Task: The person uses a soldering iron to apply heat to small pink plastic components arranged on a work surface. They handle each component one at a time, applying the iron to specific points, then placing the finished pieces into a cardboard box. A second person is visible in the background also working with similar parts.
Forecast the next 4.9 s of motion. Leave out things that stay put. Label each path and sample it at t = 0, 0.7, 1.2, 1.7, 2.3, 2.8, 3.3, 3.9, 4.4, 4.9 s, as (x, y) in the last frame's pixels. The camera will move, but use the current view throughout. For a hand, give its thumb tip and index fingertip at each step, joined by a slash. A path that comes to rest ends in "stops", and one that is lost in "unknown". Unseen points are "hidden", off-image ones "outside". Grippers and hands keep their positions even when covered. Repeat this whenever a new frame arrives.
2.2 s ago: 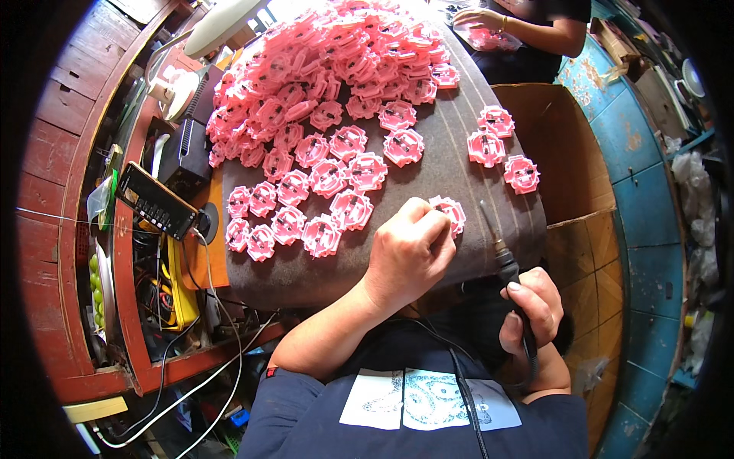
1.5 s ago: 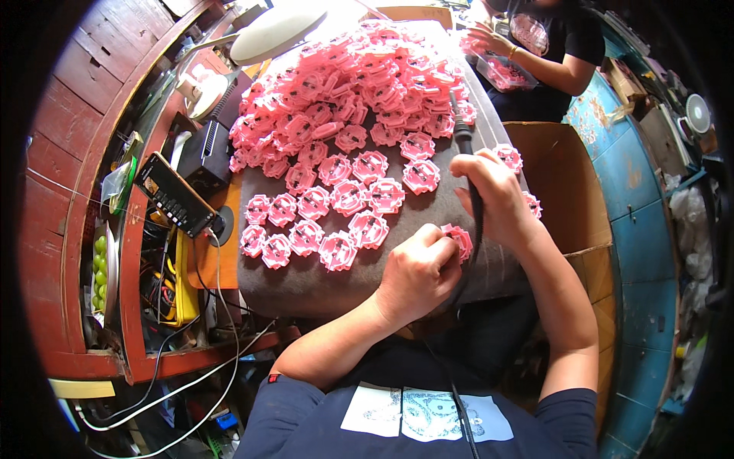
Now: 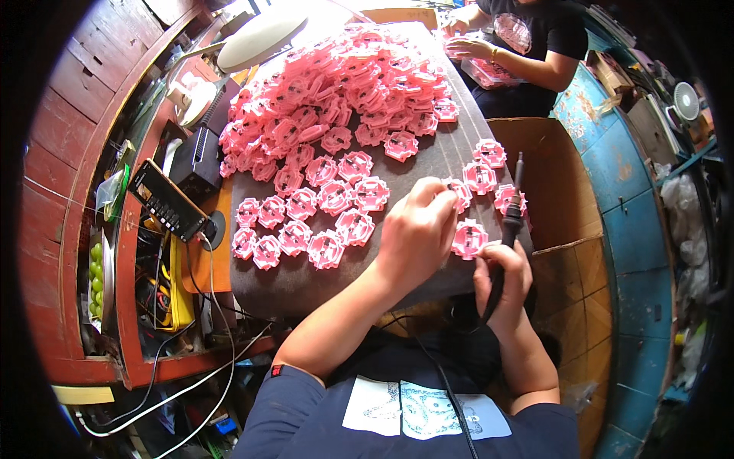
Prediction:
black soldering iron: (512, 224) (506, 229) (483, 239) (506, 275) (482, 304) (484, 305) (517, 257) (486, 226) (486, 224) (517, 211)
pink plastic component: (468, 239) (446, 243) (445, 240) (444, 242) (444, 241) (444, 242) (445, 243) (444, 242) (442, 242) (471, 223)
left hand: (454, 217)/(456, 204) (445, 263)/(452, 251) (441, 262)/(446, 250) (442, 262)/(444, 253) (440, 262)/(444, 253) (439, 262)/(444, 253) (441, 261)/(446, 253) (444, 261)/(448, 250) (443, 261)/(449, 249) (364, 250)/(358, 231)
right hand: (481, 262)/(489, 251) (463, 267)/(473, 258) (452, 273)/(457, 263) (498, 331)/(513, 279) (490, 333)/(488, 314) (488, 332)/(490, 315) (493, 301)/(506, 275) (445, 267)/(463, 243) (446, 267)/(462, 241) (479, 245)/(493, 217)

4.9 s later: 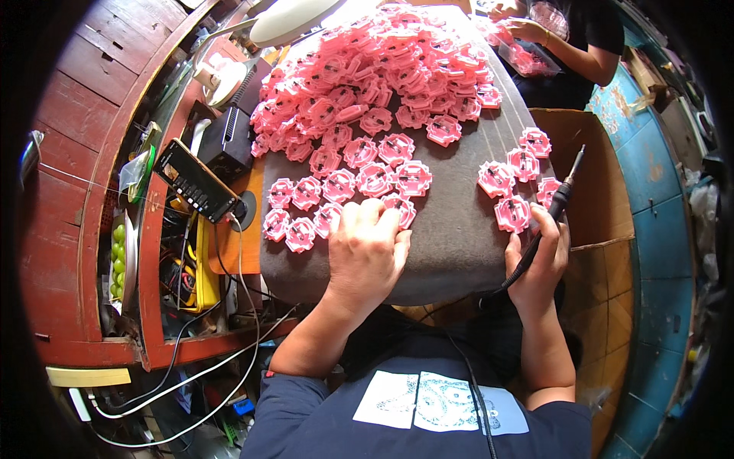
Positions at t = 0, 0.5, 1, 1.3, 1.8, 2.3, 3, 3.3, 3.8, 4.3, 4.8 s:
black soldering iron: (557, 204) (528, 237) (502, 225) (501, 221) (505, 214) (509, 232) (522, 248) (508, 291) (495, 301) (498, 301) (522, 247)
pink plastic component: (396, 212) (456, 230) (459, 229) stops
left hand: (401, 236)/(395, 216) (465, 267)/(465, 234) (452, 253)/(461, 233) (453, 254)/(462, 234) stops
right hand: (517, 237)/(535, 209) (481, 272)/(501, 255) (464, 258)/(471, 250) (466, 256)/(469, 248) (471, 254)/(478, 236) (467, 265)/(476, 256) (487, 306)/(509, 267) (496, 329)/(509, 304) (492, 332)/(499, 315) (495, 330)/(501, 315) (494, 276)/(495, 264)

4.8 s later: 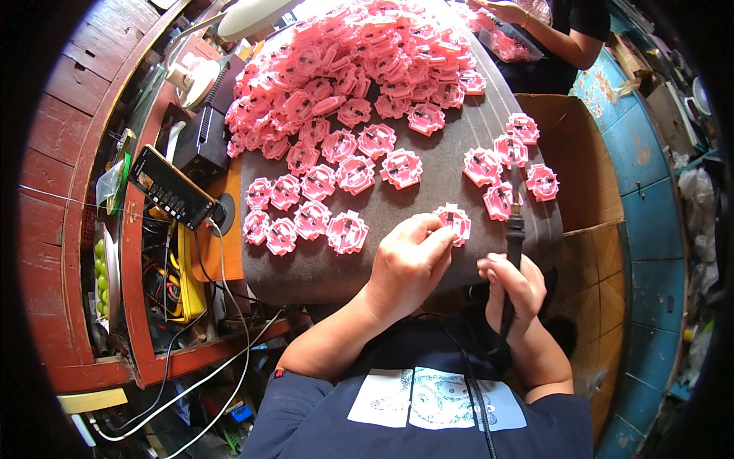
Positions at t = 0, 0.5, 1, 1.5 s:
black soldering iron: (515, 238) (508, 204) stops
right hand: (487, 268)/(487, 257) (458, 251)/(477, 224) (458, 249)/(480, 220) (458, 248)/(479, 219)

